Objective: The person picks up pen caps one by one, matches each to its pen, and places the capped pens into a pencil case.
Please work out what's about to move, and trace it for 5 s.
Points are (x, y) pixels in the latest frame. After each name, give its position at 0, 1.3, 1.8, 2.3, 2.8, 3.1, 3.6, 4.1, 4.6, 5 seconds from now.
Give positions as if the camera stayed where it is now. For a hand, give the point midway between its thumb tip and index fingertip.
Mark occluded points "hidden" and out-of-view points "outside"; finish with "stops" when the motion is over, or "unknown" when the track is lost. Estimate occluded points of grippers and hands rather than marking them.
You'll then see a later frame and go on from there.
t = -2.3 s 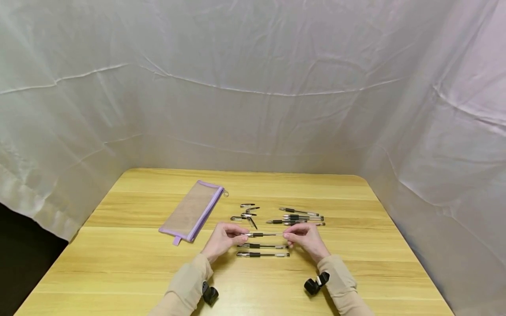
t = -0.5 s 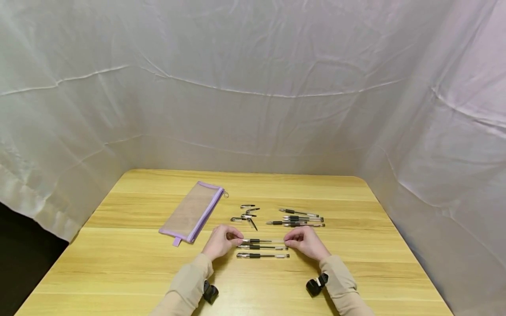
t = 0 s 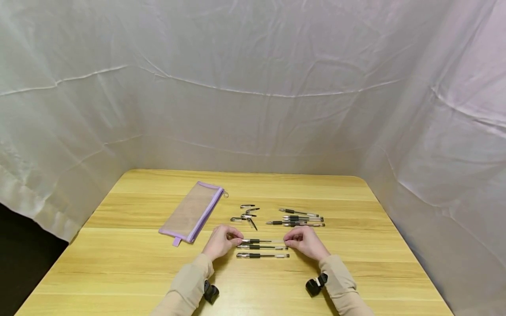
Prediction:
right hand: (286, 242) (315, 223) (314, 225) (314, 227) (314, 225) (314, 226) (314, 226) (313, 230) (312, 229) (308, 228)

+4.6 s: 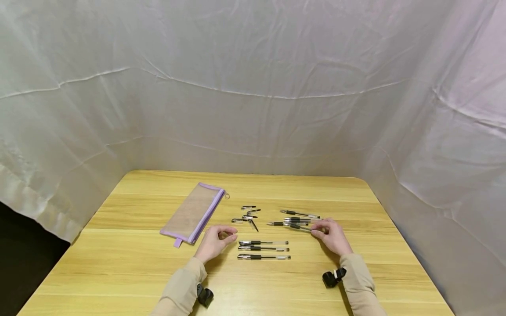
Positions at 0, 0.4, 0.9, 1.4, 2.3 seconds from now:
left hand: (238, 235) (239, 234) (245, 230) (252, 227) (253, 228)

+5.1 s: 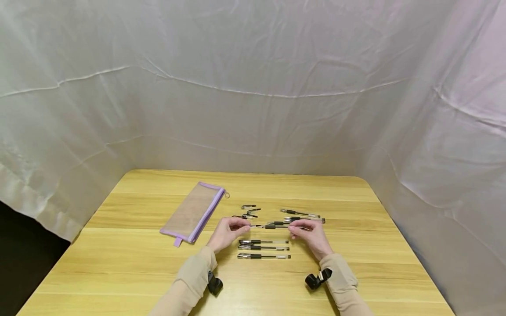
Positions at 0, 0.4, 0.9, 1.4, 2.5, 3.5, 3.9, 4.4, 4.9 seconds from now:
clear pen with black grip: (284, 227) (282, 228) (284, 228) (281, 228) (276, 230) (276, 229) (276, 230) (275, 226) (270, 230)

